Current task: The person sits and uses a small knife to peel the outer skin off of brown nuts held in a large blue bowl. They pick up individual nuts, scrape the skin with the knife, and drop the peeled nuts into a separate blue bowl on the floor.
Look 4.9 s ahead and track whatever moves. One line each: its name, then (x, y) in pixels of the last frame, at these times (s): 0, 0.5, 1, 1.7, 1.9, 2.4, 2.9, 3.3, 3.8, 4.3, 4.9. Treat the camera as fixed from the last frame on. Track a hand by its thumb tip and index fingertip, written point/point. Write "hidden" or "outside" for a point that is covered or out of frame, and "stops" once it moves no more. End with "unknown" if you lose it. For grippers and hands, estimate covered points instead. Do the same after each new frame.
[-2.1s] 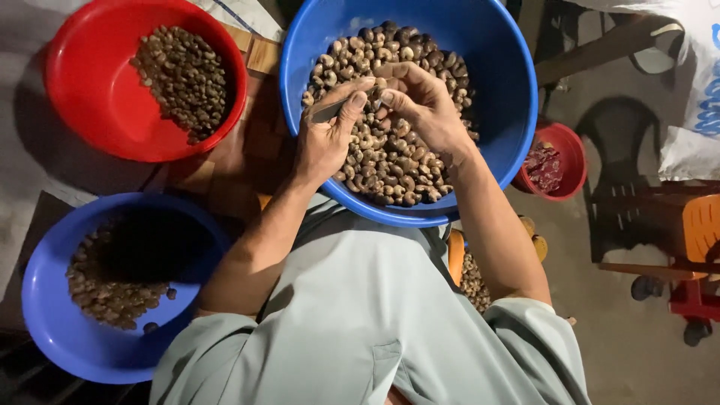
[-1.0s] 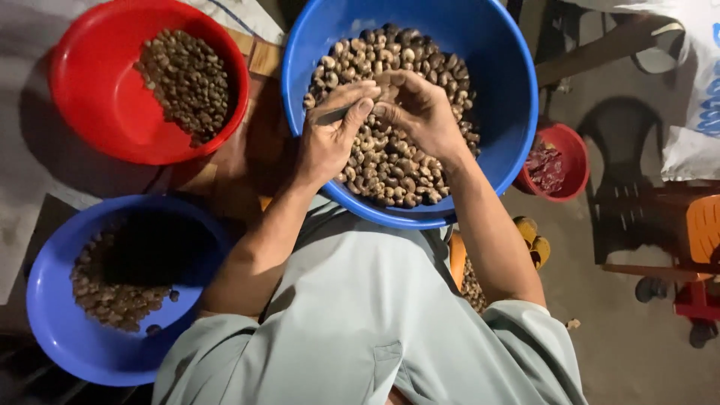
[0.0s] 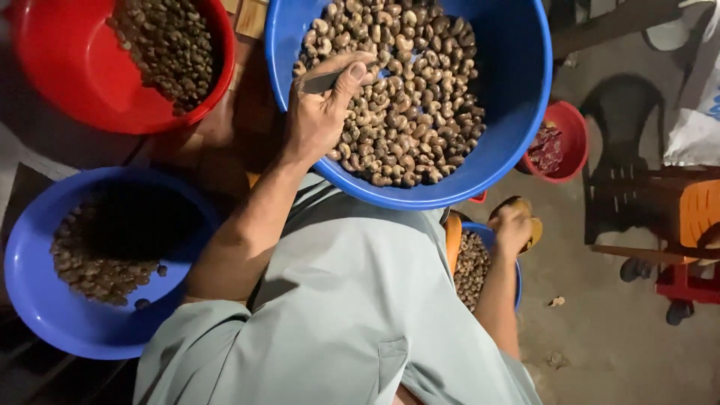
small dark knife: (325, 82) (319, 80) (311, 83) (321, 85) (328, 86) (335, 93) stops
brown cashew nut: hidden hidden hidden (380, 57) (387, 63) (390, 69) stops
left hand: (362, 72)/(370, 59) (353, 64)/(361, 42) (340, 68)/(350, 45) (353, 70)/(363, 52) (363, 73)/(374, 56) (368, 77)/(386, 63) (376, 84)/(386, 72) stops
right hand: (511, 208)/(502, 212) (532, 203)/(559, 201) (416, 37)/(415, 9) (381, 63)/(376, 36) (391, 73)/(379, 48) (396, 83)/(385, 49) (391, 86)/(379, 48) (391, 88)/(380, 52) (387, 88)/(380, 54) (384, 95)/(383, 54) (383, 91)/(381, 61)

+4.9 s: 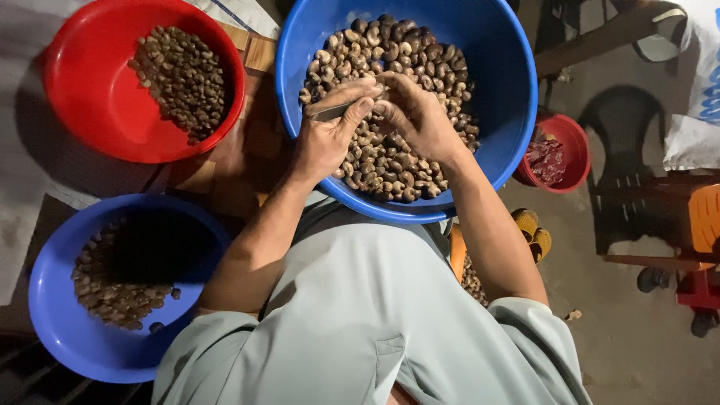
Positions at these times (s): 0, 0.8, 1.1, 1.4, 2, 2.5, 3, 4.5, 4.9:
left hand: (371, 107)/(379, 95) (361, 99)/(366, 85) (361, 98)/(365, 83) (358, 95)/(364, 82) (367, 97)/(371, 83) (362, 108)/(367, 93) (363, 104)/(368, 88) stops
right hand: (377, 109)/(374, 82) (436, 95)/(435, 64) (595, 153)/(603, 130) (504, 230)/(500, 229) (579, 127)/(597, 101) (414, 82)/(412, 65) (405, 86)/(400, 71) (382, 114)/(373, 82) (385, 109)/(374, 79)

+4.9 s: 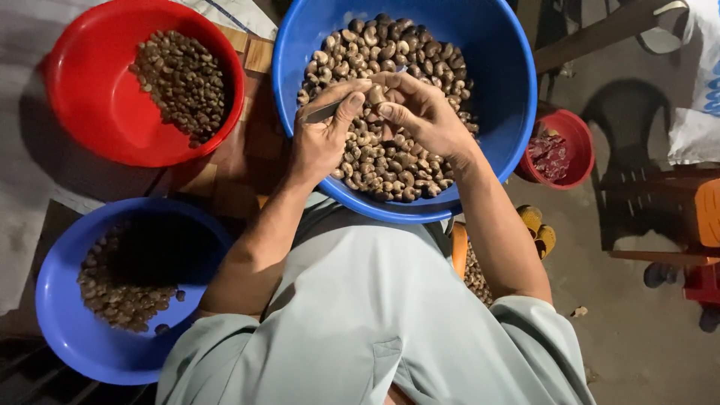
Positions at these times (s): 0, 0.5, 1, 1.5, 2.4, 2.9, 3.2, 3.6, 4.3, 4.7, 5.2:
brown cashew nut: (377, 96) (380, 91) (379, 94) (373, 99) (379, 99) (380, 97) (379, 97) (378, 100) (381, 96) (382, 96) (422, 91)
right hand: (382, 110)/(371, 80) (384, 107)/(369, 77) (383, 110)/(375, 80) (372, 113)/(374, 79) (376, 116)/(377, 90) (377, 116)/(379, 93) (374, 119)/(379, 97) (371, 118)/(376, 92) (371, 113)/(385, 83) (373, 112)/(387, 82) (414, 98)/(439, 76)

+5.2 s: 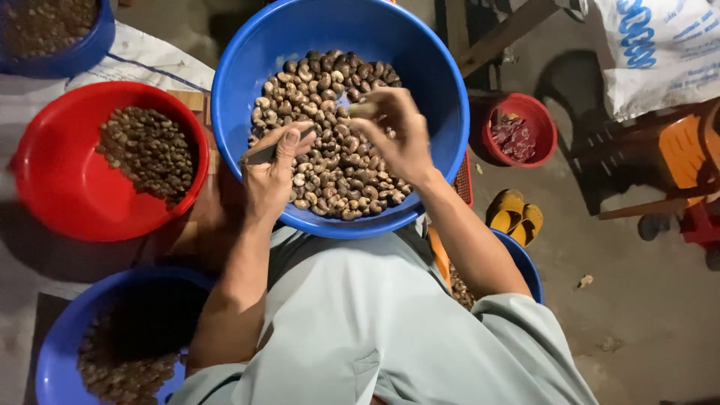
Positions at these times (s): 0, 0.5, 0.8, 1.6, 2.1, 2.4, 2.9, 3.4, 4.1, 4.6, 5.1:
left hand: (292, 129)/(308, 123) (294, 132)/(311, 127) (298, 132)/(311, 129) (304, 138)/(312, 129) (305, 139)/(313, 129) (303, 142)/(309, 131) (301, 139)/(309, 130) (298, 133)/(313, 122) (303, 134)/(316, 126) stops
right hand: (349, 119)/(365, 95) (479, 178)/(484, 183) (461, 233)/(467, 237) (503, 120)/(512, 105) (336, 106)/(328, 95) (329, 105)/(316, 97) (334, 107)/(331, 92) (331, 138)/(328, 133) (328, 133)/(318, 115) (324, 141)/(317, 123) (324, 151)/(320, 116)

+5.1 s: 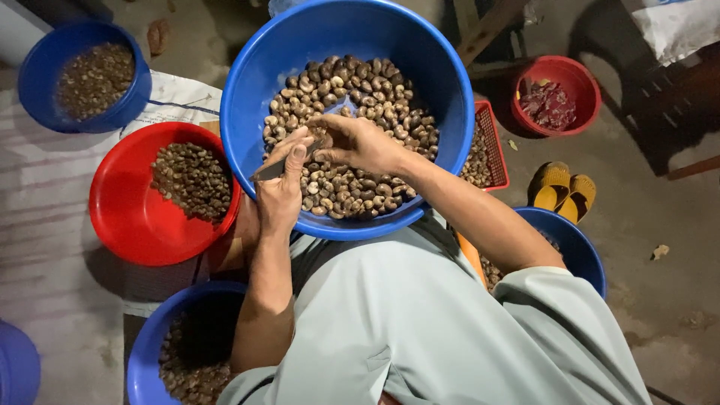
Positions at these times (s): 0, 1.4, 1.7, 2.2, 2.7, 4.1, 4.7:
right hand: (322, 159)/(314, 126) (320, 161)/(314, 131) (318, 163)/(316, 135) (320, 154)/(316, 134) (321, 151)/(317, 138) (331, 147)/(321, 142) (331, 145)/(331, 142)

